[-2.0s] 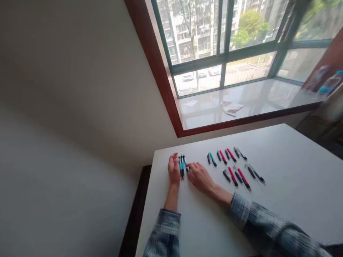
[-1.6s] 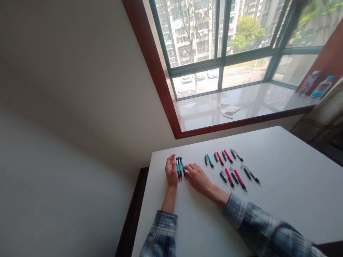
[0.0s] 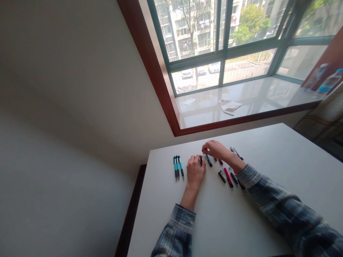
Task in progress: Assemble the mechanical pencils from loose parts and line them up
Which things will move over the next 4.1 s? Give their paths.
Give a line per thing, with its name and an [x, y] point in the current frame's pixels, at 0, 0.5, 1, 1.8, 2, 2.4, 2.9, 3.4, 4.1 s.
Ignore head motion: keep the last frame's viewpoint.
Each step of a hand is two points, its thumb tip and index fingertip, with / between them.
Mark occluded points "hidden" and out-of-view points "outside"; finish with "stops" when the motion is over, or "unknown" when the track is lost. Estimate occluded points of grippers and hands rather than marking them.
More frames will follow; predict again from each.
right hand: [205, 151]/[203, 153] [204, 151]/[202, 152] [203, 152]/[201, 153] [203, 152]/[203, 153] [204, 151]/[205, 154] [205, 151]/[207, 156] [205, 153]/[205, 155] [203, 152]/[206, 156] [211, 163]/[204, 150]

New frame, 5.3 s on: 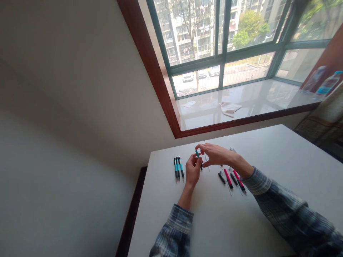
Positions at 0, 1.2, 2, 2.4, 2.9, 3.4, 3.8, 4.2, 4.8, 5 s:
thin pencil lead tube: [208, 163] [208, 163] [208, 163] [208, 163] [208, 160] [206, 158] [206, 159] [205, 150] [200, 150] [200, 152]
right hand: [204, 166]/[196, 151] [206, 162]/[205, 162] [200, 154]/[200, 154] [200, 153]/[200, 154] [208, 161]/[211, 158] [209, 158]/[209, 157] [210, 157]/[210, 157] [205, 149]/[205, 151] [202, 152]/[203, 153] [202, 155]/[202, 156]

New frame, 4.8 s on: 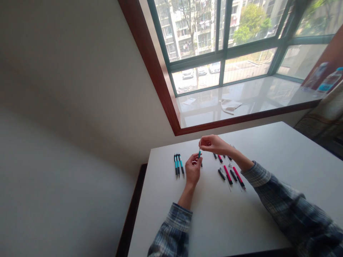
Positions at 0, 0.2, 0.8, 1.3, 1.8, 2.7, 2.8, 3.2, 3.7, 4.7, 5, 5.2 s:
black pencil grip section: [202, 164] [202, 164] [202, 164] [202, 164] [202, 164] [202, 164] [202, 164] [202, 164] [202, 164] [202, 154] [205, 137] [202, 137]
thin pencil lead tube: [200, 146] [200, 148] [193, 148] [193, 146] [193, 145] [200, 147] [200, 147] [201, 147] [199, 147] [192, 144] [199, 147] [199, 147]
right hand: [201, 148]/[202, 149] [201, 151]/[202, 152] [205, 154]/[202, 153] [204, 159]/[200, 156] [203, 158]/[201, 157] [204, 139]/[205, 136] [204, 140]/[204, 136] [202, 142]/[202, 140] [199, 148]/[198, 145] [204, 155]/[201, 153] [204, 138]/[204, 135] [203, 138]/[203, 135]

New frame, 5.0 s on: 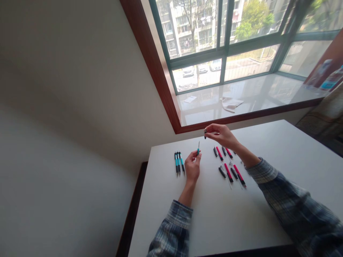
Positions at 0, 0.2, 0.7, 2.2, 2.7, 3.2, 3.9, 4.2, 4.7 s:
black pencil grip section: [205, 134] [203, 134] [202, 138] [199, 146] stops
right hand: [205, 135]/[204, 132] [204, 135]/[203, 132] [203, 137]/[202, 135] [198, 146]/[199, 145] [200, 144]/[198, 144] [200, 144]/[200, 143] [200, 146]/[202, 145] [200, 145]/[200, 144] [200, 147]/[199, 144]

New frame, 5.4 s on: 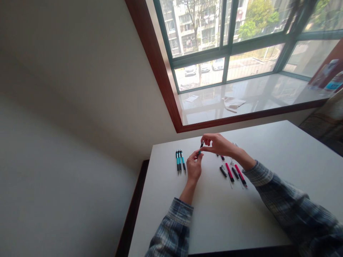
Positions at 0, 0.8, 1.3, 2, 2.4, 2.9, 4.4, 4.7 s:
teal pencil barrel: [199, 153] [198, 154] [199, 155] [198, 154] [199, 154] [200, 151] [181, 161] [181, 160]
black pencil grip section: [202, 146] [202, 148] [201, 149] [200, 146] [200, 145] [199, 143] [184, 168] [183, 166]
left hand: [202, 153]/[203, 150] [202, 154]/[202, 150] [202, 154]/[202, 151] [202, 154]/[204, 153] [202, 153]/[205, 152] [203, 153]/[204, 150] [169, 158]/[170, 152] [169, 157]/[171, 151]
right hand: [201, 149]/[201, 145] [201, 148]/[202, 146] [201, 148]/[202, 147] [200, 149]/[200, 147] [200, 148]/[198, 148] [197, 145]/[197, 146] [185, 169]/[181, 165] [182, 168]/[179, 163]

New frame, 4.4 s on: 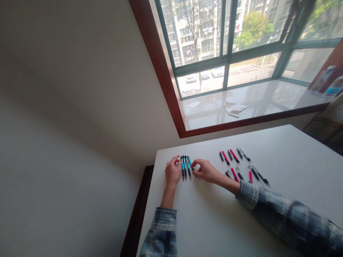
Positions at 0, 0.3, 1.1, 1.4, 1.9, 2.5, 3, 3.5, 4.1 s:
black pencil grip section: [221, 156] [221, 156] [221, 156] [221, 156] [221, 158] [215, 156] [214, 158] stops
left hand: [179, 162]/[180, 156] [179, 161]/[180, 155] [185, 160]/[187, 155] [217, 162]/[217, 156] [224, 162]/[221, 153] [218, 160]/[218, 153] [215, 161]/[214, 158] stops
right hand: [195, 172]/[192, 168] [193, 172]/[189, 167] [214, 149]/[210, 148] [222, 148]/[218, 148] [221, 152]/[218, 151] [222, 147]/[218, 147] [217, 154]/[214, 152] stops

